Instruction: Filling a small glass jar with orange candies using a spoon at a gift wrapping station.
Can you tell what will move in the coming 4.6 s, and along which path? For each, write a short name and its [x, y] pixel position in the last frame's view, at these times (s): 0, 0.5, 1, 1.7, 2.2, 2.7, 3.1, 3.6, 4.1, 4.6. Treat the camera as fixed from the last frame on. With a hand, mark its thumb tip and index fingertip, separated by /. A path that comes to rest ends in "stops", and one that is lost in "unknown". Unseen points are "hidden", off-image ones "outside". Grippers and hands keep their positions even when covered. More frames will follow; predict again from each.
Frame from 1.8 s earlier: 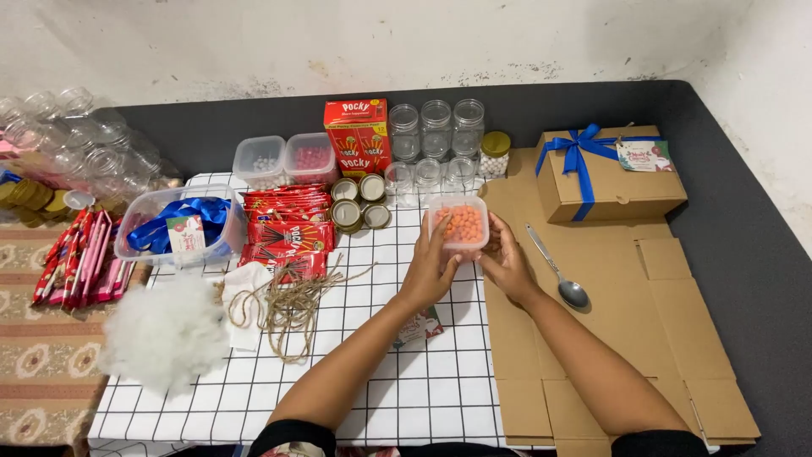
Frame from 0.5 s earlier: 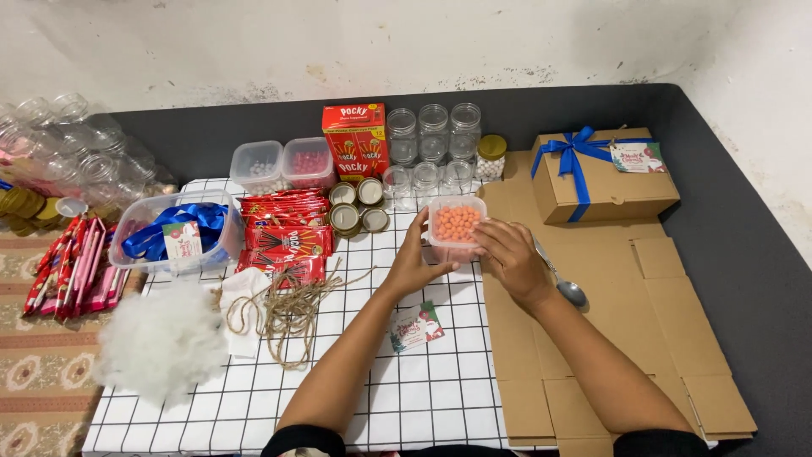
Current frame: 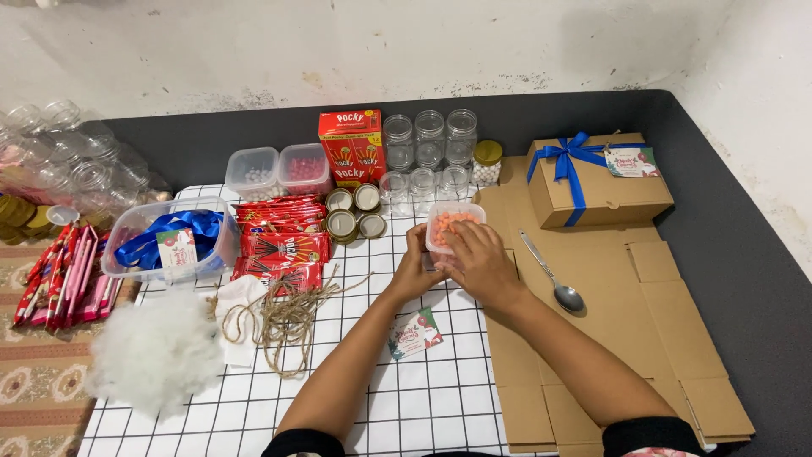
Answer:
clear plastic tub lid: [454, 225] [446, 225] [444, 213] [496, 239] stops
metal spoon: [553, 277] [553, 277] [553, 277] [545, 268] [540, 262] [551, 267] [559, 265] [553, 204] [489, 203] [484, 211]
small clear glass jar: [395, 192] [395, 192] [395, 192] [395, 192] [395, 192] [395, 192] [395, 192] [388, 232] [399, 250] [403, 256]
left hand: [456, 271]/[431, 225] [450, 278]/[436, 225] [449, 282]/[434, 227] [450, 279]/[429, 222] [436, 275]/[417, 215] [387, 210]/[387, 183] [390, 203]/[388, 191] [391, 238]/[385, 233] [408, 253]/[393, 235] [417, 281]/[399, 230]
right hand: [438, 268]/[443, 235] [429, 262]/[434, 242] [437, 234]/[438, 222] [517, 212]/[507, 213] [542, 256]/[542, 246] [539, 267]/[548, 246] [551, 258]/[551, 246] [566, 193]/[552, 194] [507, 193]/[494, 200] [498, 201]/[487, 206]

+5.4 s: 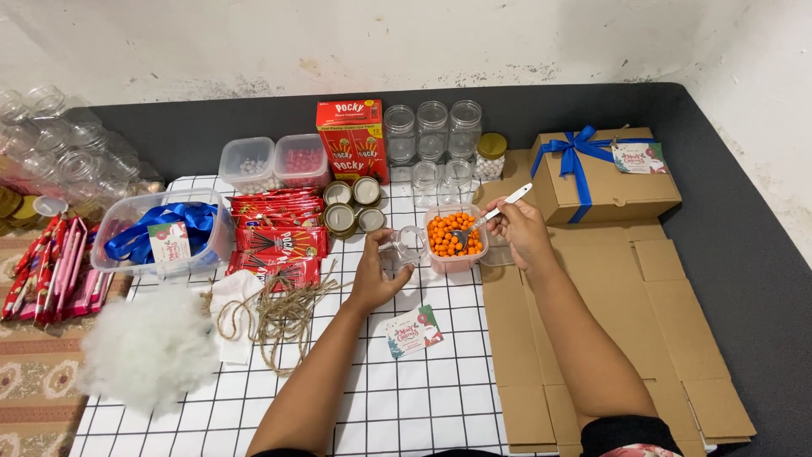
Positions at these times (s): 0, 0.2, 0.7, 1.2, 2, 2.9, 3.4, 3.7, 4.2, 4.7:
metal spoon: [491, 215] [497, 211] [501, 204] [459, 222] [489, 212] [501, 206] [451, 228] [486, 210] [490, 210] [497, 213]
left hand: [411, 268]/[392, 232] [409, 265]/[390, 228] [410, 259]/[389, 225] [411, 261]/[391, 224] [413, 262]/[383, 225] [413, 262]/[388, 230] [415, 263]/[387, 231] [417, 258]/[380, 240] [397, 258]/[372, 219] [407, 259]/[379, 220]
right hand: [498, 202]/[488, 205] [508, 199]/[498, 201] [518, 192]/[508, 194] [474, 214]/[460, 215] [508, 194]/[492, 201] [521, 191]/[508, 196] [469, 221]/[452, 221] [512, 201]/[492, 201] [498, 202]/[485, 208] [510, 196]/[498, 202]

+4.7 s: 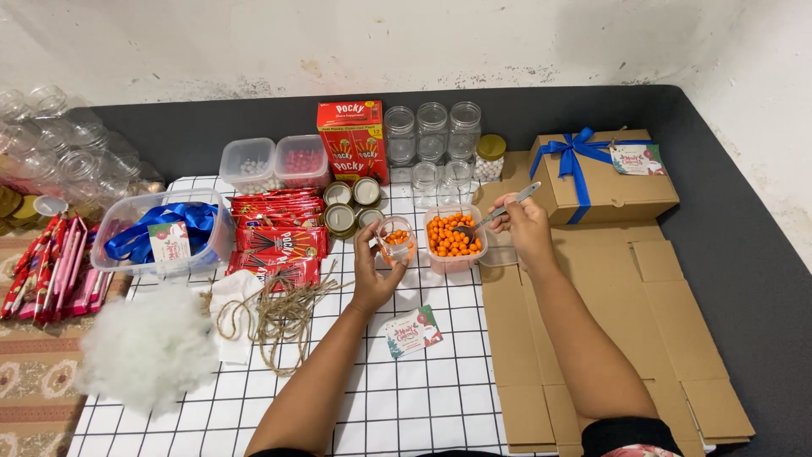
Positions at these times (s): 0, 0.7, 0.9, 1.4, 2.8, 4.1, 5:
metal spoon: [496, 213] [500, 210] [504, 208] [465, 209] [489, 212] [467, 211] [490, 208]
left hand: [407, 259]/[379, 220] [416, 261]/[388, 230] stops
right hand: [510, 197]/[497, 203] [517, 196]/[507, 200] [521, 194]/[511, 198] [486, 192]/[472, 197] [497, 196]/[486, 203] [486, 205]/[469, 205] [501, 192]/[489, 198]

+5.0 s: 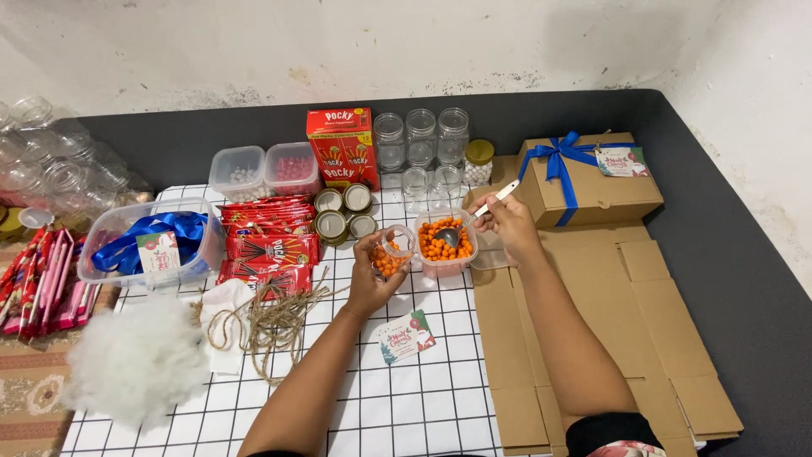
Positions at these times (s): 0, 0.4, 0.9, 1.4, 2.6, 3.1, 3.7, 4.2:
metal spoon: [480, 212] [481, 214] [491, 206] [440, 228] [480, 215] [486, 212] [452, 220] [483, 202]
right hand: [490, 196]/[479, 201] [490, 198]/[480, 204] [507, 190]/[497, 194] [455, 221]/[442, 223] [489, 199]/[478, 204] [503, 194]/[493, 197] [470, 210]/[455, 212] [506, 186]/[491, 189]

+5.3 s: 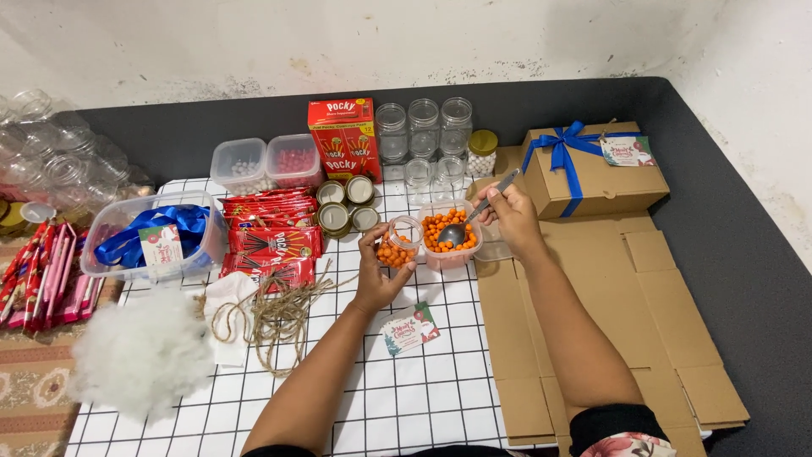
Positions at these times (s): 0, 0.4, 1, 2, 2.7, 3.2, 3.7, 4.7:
metal spoon: [478, 209] [481, 210] [477, 211] [473, 211] [481, 209] [490, 194] [456, 207] [480, 207]
right hand: [492, 187]/[481, 194] [493, 188]/[482, 194] [490, 189]/[479, 193] [482, 192]/[471, 196] [492, 194]/[482, 198] [512, 177]/[500, 181] [476, 201]/[459, 202] [492, 189]/[482, 194]

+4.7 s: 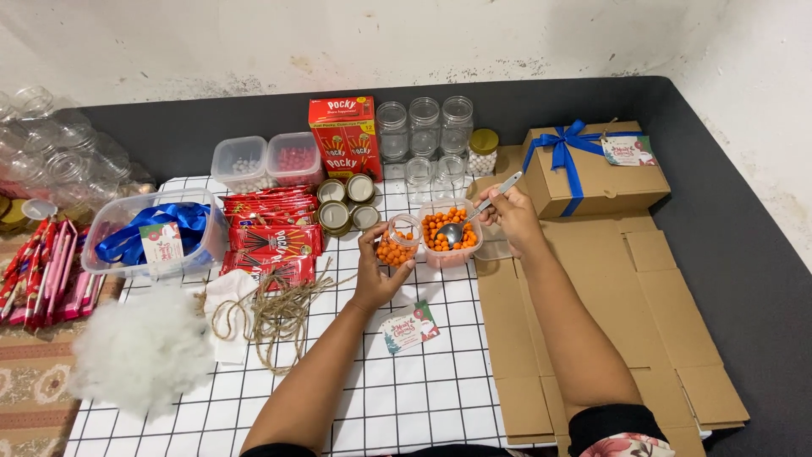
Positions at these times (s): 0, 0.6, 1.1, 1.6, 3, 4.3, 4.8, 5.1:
metal spoon: [481, 207] [487, 200] [479, 209] [488, 203] [476, 199] [484, 207] [492, 196] [459, 205]
right hand: [492, 189]/[482, 194] [500, 184]/[490, 187] [490, 191]/[480, 195] [502, 186]/[492, 189] [496, 183]/[484, 185] [493, 192]/[484, 195] [511, 179]/[501, 182] [479, 194]/[465, 197]

